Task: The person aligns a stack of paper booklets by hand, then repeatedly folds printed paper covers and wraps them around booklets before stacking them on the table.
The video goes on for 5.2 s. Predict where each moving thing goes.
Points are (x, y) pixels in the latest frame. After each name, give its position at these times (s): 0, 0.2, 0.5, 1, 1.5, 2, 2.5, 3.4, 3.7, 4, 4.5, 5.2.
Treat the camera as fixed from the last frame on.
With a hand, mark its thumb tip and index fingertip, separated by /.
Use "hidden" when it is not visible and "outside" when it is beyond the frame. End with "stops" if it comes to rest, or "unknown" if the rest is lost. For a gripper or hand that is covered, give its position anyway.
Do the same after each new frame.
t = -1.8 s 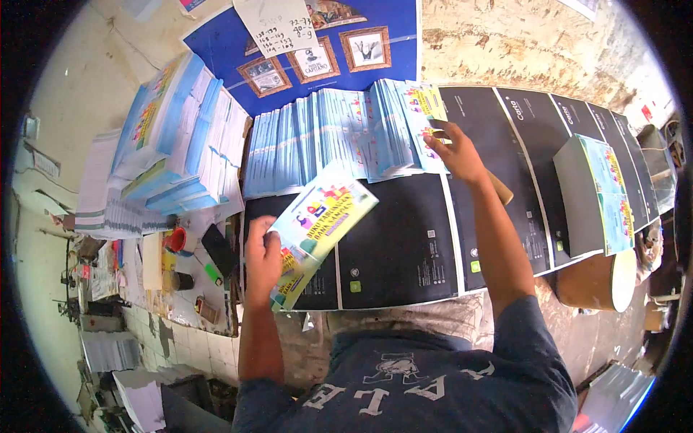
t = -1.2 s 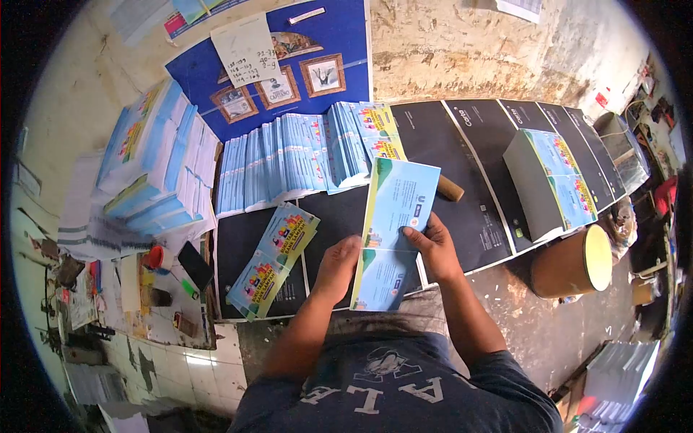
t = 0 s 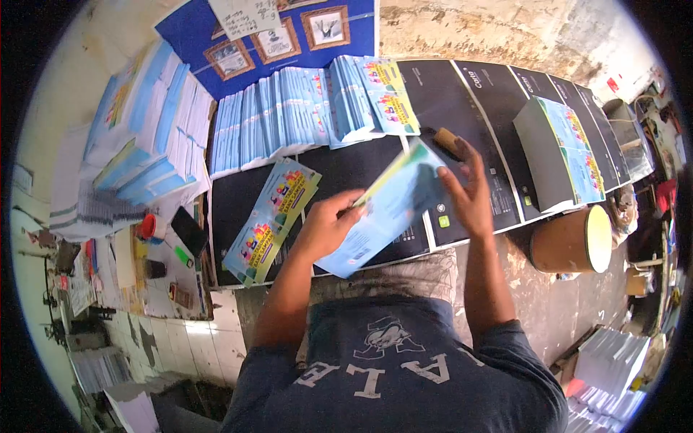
light blue illustrated booklet: (384, 208) (421, 220) (437, 222) (454, 218) (454, 204) (433, 194) (425, 196) (395, 188) (394, 189) (398, 188) (405, 182) (408, 188)
left hand: (361, 209)/(361, 191) (363, 220)/(367, 205) (380, 232)/(381, 212) (388, 226)/(382, 217) (372, 227)/(368, 220) (319, 209)/(313, 201) (317, 217)/(307, 209) (365, 250)/(358, 230) (359, 244)/(365, 208) (359, 234)/(393, 182) stops
right hand: (442, 167)/(460, 142) (449, 182)/(444, 170) (447, 195)/(451, 200) (449, 200)/(449, 201) (487, 174)/(482, 177) (541, 164)/(531, 157) (517, 154)/(509, 155) (396, 142)/(403, 133) (395, 144)/(404, 136) (395, 144)/(406, 138) (414, 210)/(429, 202) (426, 166)/(441, 166)

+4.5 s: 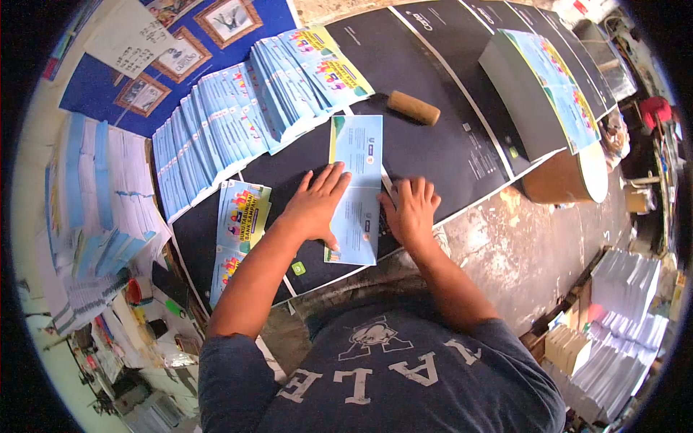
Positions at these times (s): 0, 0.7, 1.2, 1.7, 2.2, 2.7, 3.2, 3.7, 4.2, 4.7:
light blue illustrated booklet: (355, 189) (363, 193) (368, 209) (365, 205) (364, 193) (371, 214) (329, 60) (276, 75) stops
light blue illustrated booklet: (239, 233) (239, 233) (239, 233) (239, 233) (239, 233) (239, 233) (236, 243) (226, 215) (294, 206) (308, 220)
right hand: (381, 201)/(397, 187) (384, 143)/(403, 137) (378, 249)/(394, 203) (373, 261)/(383, 194) (374, 230)/(387, 165) (368, 226)/(399, 187) (350, 55)/(357, 56) (281, 137)/(286, 125) (314, 230)/(311, 199) (326, 222)/(325, 201)

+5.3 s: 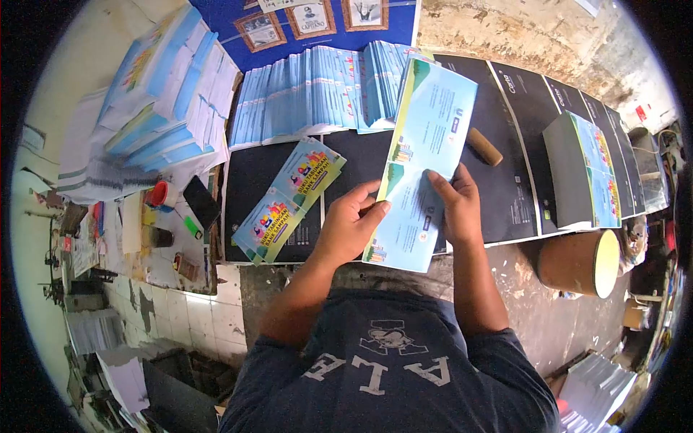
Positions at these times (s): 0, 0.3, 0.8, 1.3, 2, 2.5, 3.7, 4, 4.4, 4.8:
light blue illustrated booklet: (421, 168) (445, 119) (414, 79) (426, 77) stops
light blue illustrated booklet: (287, 198) (287, 198) (286, 188) (274, 159) (400, 194) (421, 173) (388, 207) (375, 205) (375, 197) (441, 148)
small stack of light blue booklets: hidden hidden hidden (278, 207) (278, 207) (278, 207) (370, 234) (365, 230) (371, 237) (352, 185)
left hand: (388, 208)/(386, 187) (333, 202)/(312, 173) (294, 219)/(283, 199) (243, 188)/(256, 182) (367, 227)/(368, 204) (359, 234)/(366, 213) (367, 242)/(376, 234) (372, 230)/(380, 219) (371, 229)/(382, 219) (346, 198)/(334, 187)
right hand: (428, 175)/(429, 163) (450, 150)/(457, 127) (395, 89)/(413, 79) (346, 175)/(341, 154) (437, 140)/(429, 135) (462, 121)/(458, 119) (403, 226)/(400, 206) (392, 226)/(393, 220) (400, 233)/(402, 224) (455, 186)/(455, 143)

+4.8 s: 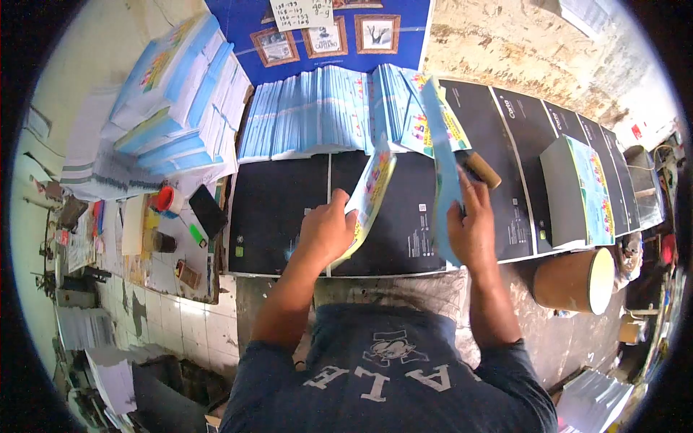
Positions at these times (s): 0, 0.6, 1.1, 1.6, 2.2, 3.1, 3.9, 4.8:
light blue illustrated booklet: (418, 130) (418, 130) (418, 130) (418, 130) (418, 130) (363, 141) hidden hidden
light blue illustrated booklet: (444, 171) (439, 113) (439, 113) (439, 113) (439, 113) (377, 98) hidden hidden
small stack of light blue booklets: (364, 204) (379, 217) (386, 233) (382, 240) (413, 212) (283, 128) (388, 87) (370, 90)
left hand: (354, 215)/(344, 205) (361, 221)/(361, 206) (322, 237)/(317, 233) (327, 249)/(329, 238) (375, 258)/(369, 243) (279, 157)/(269, 149) (379, 87)/(358, 73) (369, 109)/(366, 98)
right hand: (458, 207)/(460, 168) (427, 226)/(459, 188) (441, 237)/(440, 233) (444, 249)/(446, 244) (438, 197)/(442, 185) (373, 99)/(391, 103) (408, 80)/(396, 92) (386, 142)/(386, 101)

